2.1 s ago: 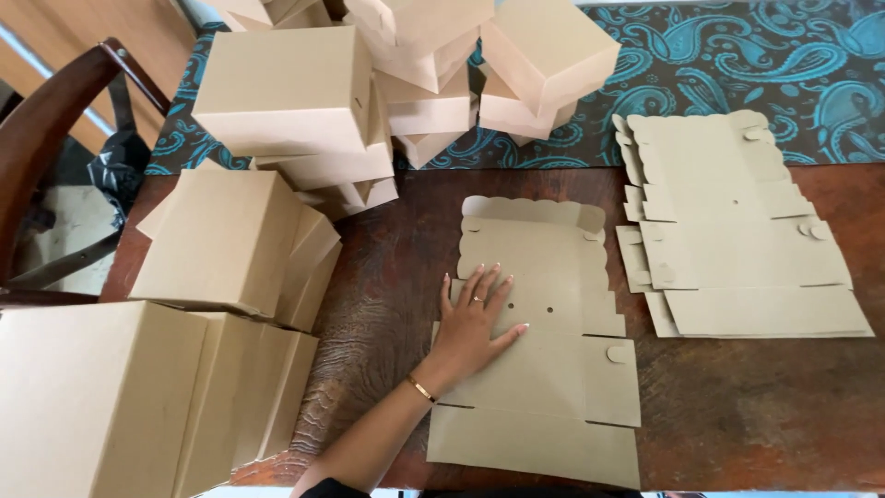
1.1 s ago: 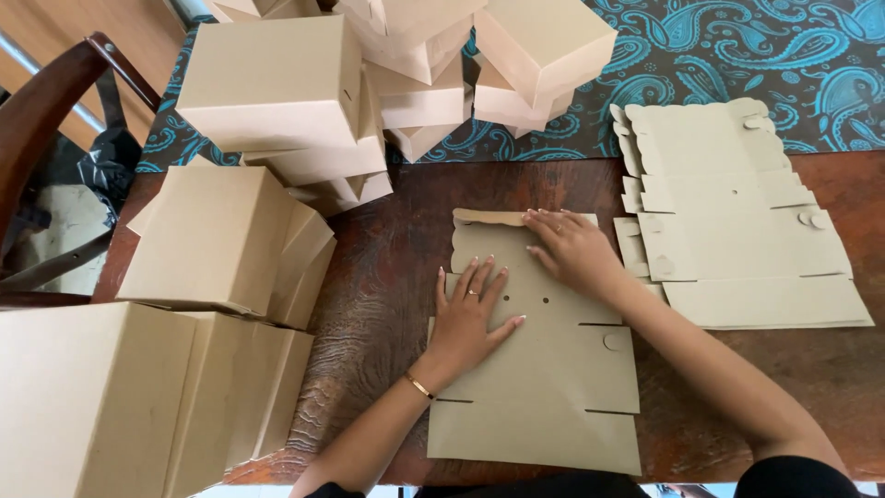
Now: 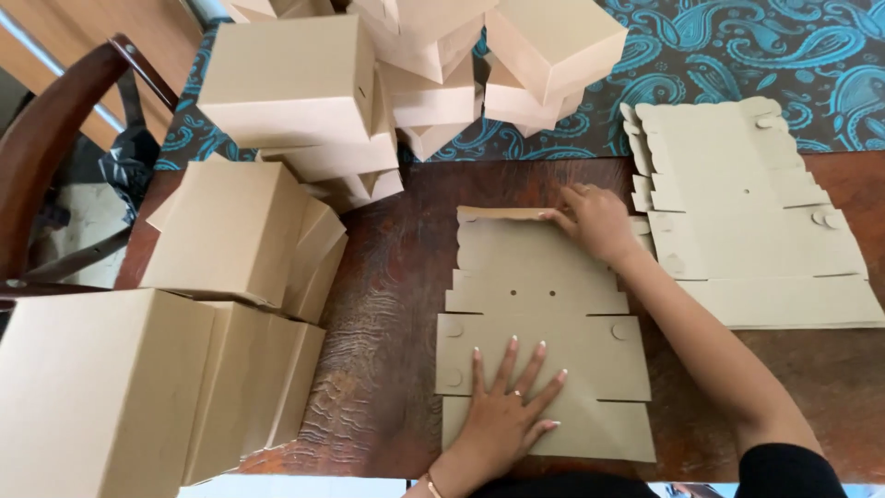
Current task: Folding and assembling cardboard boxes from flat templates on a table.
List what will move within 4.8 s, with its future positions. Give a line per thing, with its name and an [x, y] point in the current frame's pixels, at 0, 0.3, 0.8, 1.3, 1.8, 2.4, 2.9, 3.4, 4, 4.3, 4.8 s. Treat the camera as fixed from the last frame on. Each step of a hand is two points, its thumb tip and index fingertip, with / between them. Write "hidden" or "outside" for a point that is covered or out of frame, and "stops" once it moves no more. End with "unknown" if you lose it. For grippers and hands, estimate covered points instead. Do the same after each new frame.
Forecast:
scalloped cardboard box template: [539, 325] [548, 325] [544, 333] [546, 309] [527, 290] [528, 256] [533, 249] [528, 256] [530, 267] [527, 273] [524, 303]
left hand: [558, 424]/[566, 375] [565, 423]/[573, 374] [564, 421]/[562, 358] [551, 386]/[554, 321] [521, 368]/[517, 313] [513, 337]/[516, 309] [473, 285]/[468, 282] [471, 292]/[449, 256] [465, 294]/[459, 243] [438, 267]/[445, 245] [439, 259]/[450, 271]
right hand: [542, 215]/[564, 211] [523, 227]/[538, 206] [541, 297]/[513, 284] [529, 302]/[509, 269] [515, 362]/[504, 298] [523, 340]/[526, 301] [549, 286]/[557, 279] [535, 286]/[536, 279] [631, 234]/[613, 219] [611, 239]/[612, 216] [599, 241]/[586, 224]

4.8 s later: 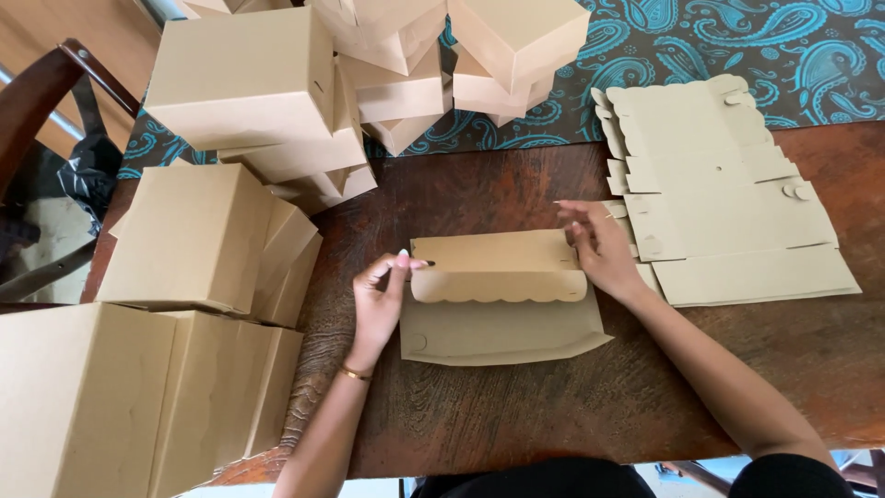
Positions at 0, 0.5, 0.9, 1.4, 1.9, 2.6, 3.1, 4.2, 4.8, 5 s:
scalloped cardboard box template: [501, 295] [494, 311] [515, 324] [527, 320] [522, 320] [514, 304] [515, 305] [506, 305] [505, 305] [505, 297]
left hand: [410, 254]/[423, 266] [433, 276]/[416, 231] [473, 316]/[419, 234] [480, 277]/[454, 199] [488, 262]/[470, 211] [480, 247]/[423, 184] [481, 241]/[451, 189] [489, 255]/[468, 203] stops
right hand: [572, 227]/[559, 212] [554, 235]/[569, 232] [546, 243]/[581, 188] [544, 236]/[536, 181] [564, 226]/[545, 192] [512, 230]/[520, 188] [509, 231]/[516, 188] [500, 231]/[518, 175] [483, 294]/[500, 230] [484, 293]/[505, 229]

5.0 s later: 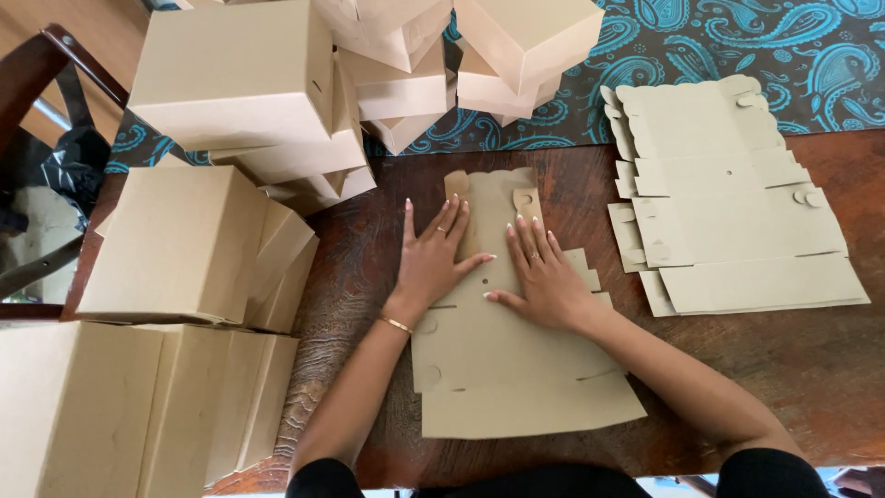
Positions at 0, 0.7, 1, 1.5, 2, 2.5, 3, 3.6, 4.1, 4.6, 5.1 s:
scalloped cardboard box template: [509, 304] [516, 275] stops
left hand: [494, 258]/[470, 205] [448, 220]/[456, 208] [484, 252]/[476, 205] [493, 270]/[481, 219] [495, 268]/[480, 219] unknown
right hand: [487, 299]/[510, 233] [498, 261]/[516, 205] [499, 262]/[516, 207] [566, 205]/[576, 199] [574, 244]/[559, 252] [535, 258]/[540, 253] [540, 263]/[588, 262] [556, 295]/[541, 271] [532, 320]/[557, 241] [537, 310]/[526, 270] [535, 310]/[526, 270]

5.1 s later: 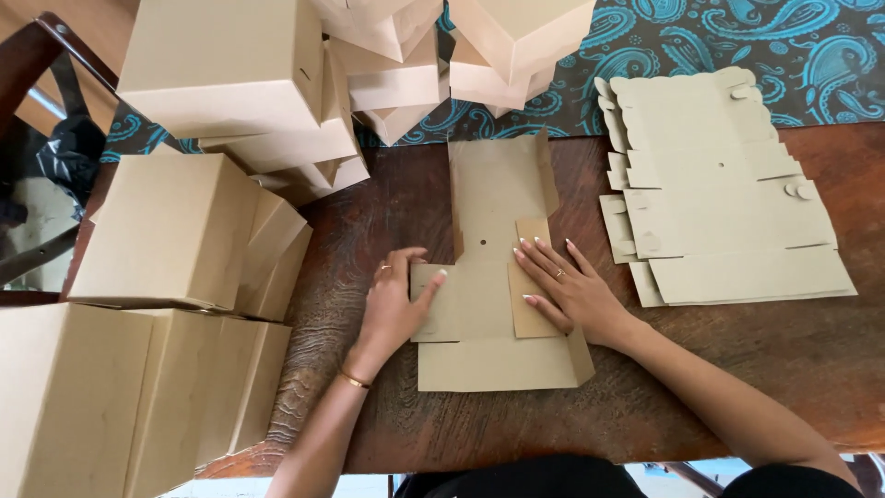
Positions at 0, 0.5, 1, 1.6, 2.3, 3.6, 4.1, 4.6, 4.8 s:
scalloped cardboard box template: [502, 264] [504, 262] [501, 263] [500, 262] [502, 261] [502, 307] [509, 309] stops
left hand: [443, 283]/[424, 258] [474, 318]/[482, 289] [476, 328]/[478, 291] [430, 302]/[457, 283] [489, 361]/[462, 279] [466, 197]/[453, 173] [465, 195]/[455, 162] [464, 189]/[460, 186] [460, 186]/[453, 180]
right hand: [525, 297]/[517, 258] [526, 297]/[517, 256] [563, 322]/[527, 267] [535, 360]/[518, 265] [532, 358]/[519, 265] [526, 195]/[547, 184] [533, 191]/[555, 176] [540, 187]/[546, 176] [539, 188]/[540, 170]

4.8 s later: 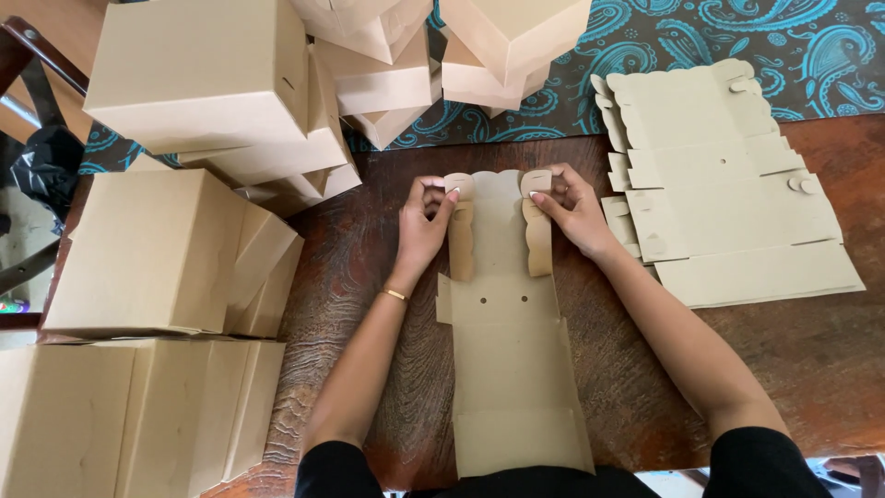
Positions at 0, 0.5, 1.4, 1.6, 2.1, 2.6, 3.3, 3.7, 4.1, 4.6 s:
scalloped cardboard box template: [507, 322] [520, 325] [528, 309] [528, 310] [511, 311] [508, 305] [486, 258] [489, 241] [514, 247] [525, 263]
left hand: [454, 194]/[446, 188] [471, 204]/[465, 206] [463, 201]/[480, 181] [461, 198]/[478, 185] [451, 196]/[471, 182] [457, 197]/[459, 174] [450, 195]/[461, 179] [454, 190]/[451, 171] [470, 201]/[466, 183] [450, 203]/[464, 191]
right hand: [535, 194]/[536, 176] [536, 194]/[541, 187] [545, 194]/[540, 182] [547, 190]/[536, 178] [546, 181]/[532, 177] [536, 192]/[531, 163] [570, 167]/[561, 171] [558, 171]/[543, 177] [537, 188]/[540, 181] [555, 175]/[534, 169]

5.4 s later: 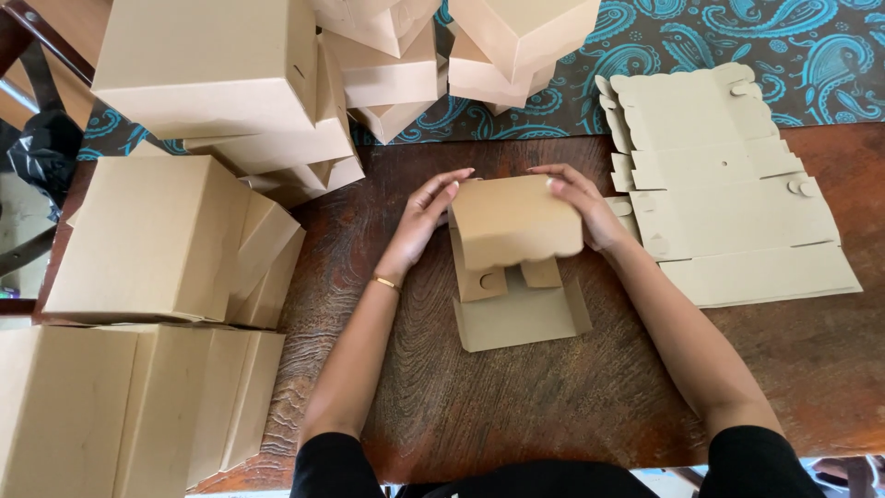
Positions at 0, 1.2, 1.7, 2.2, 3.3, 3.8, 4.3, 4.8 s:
scalloped cardboard box template: [517, 257] [516, 262] [512, 258] [503, 224] [526, 254] [520, 262] [520, 255] [511, 250]
left hand: [454, 183]/[467, 168] [469, 194]/[467, 177] [472, 189]/[474, 195] [431, 170]/[441, 169] [469, 198]/[485, 183] [458, 194]/[485, 188] [474, 196]/[475, 180] [455, 182]/[455, 159]
right hand: [554, 182]/[534, 168] [540, 191]/[537, 202] [543, 184]/[546, 201] [536, 196]/[526, 197] [550, 192]/[532, 182] [544, 190]/[528, 184] [534, 199]/[530, 182] [536, 193]/[533, 175]

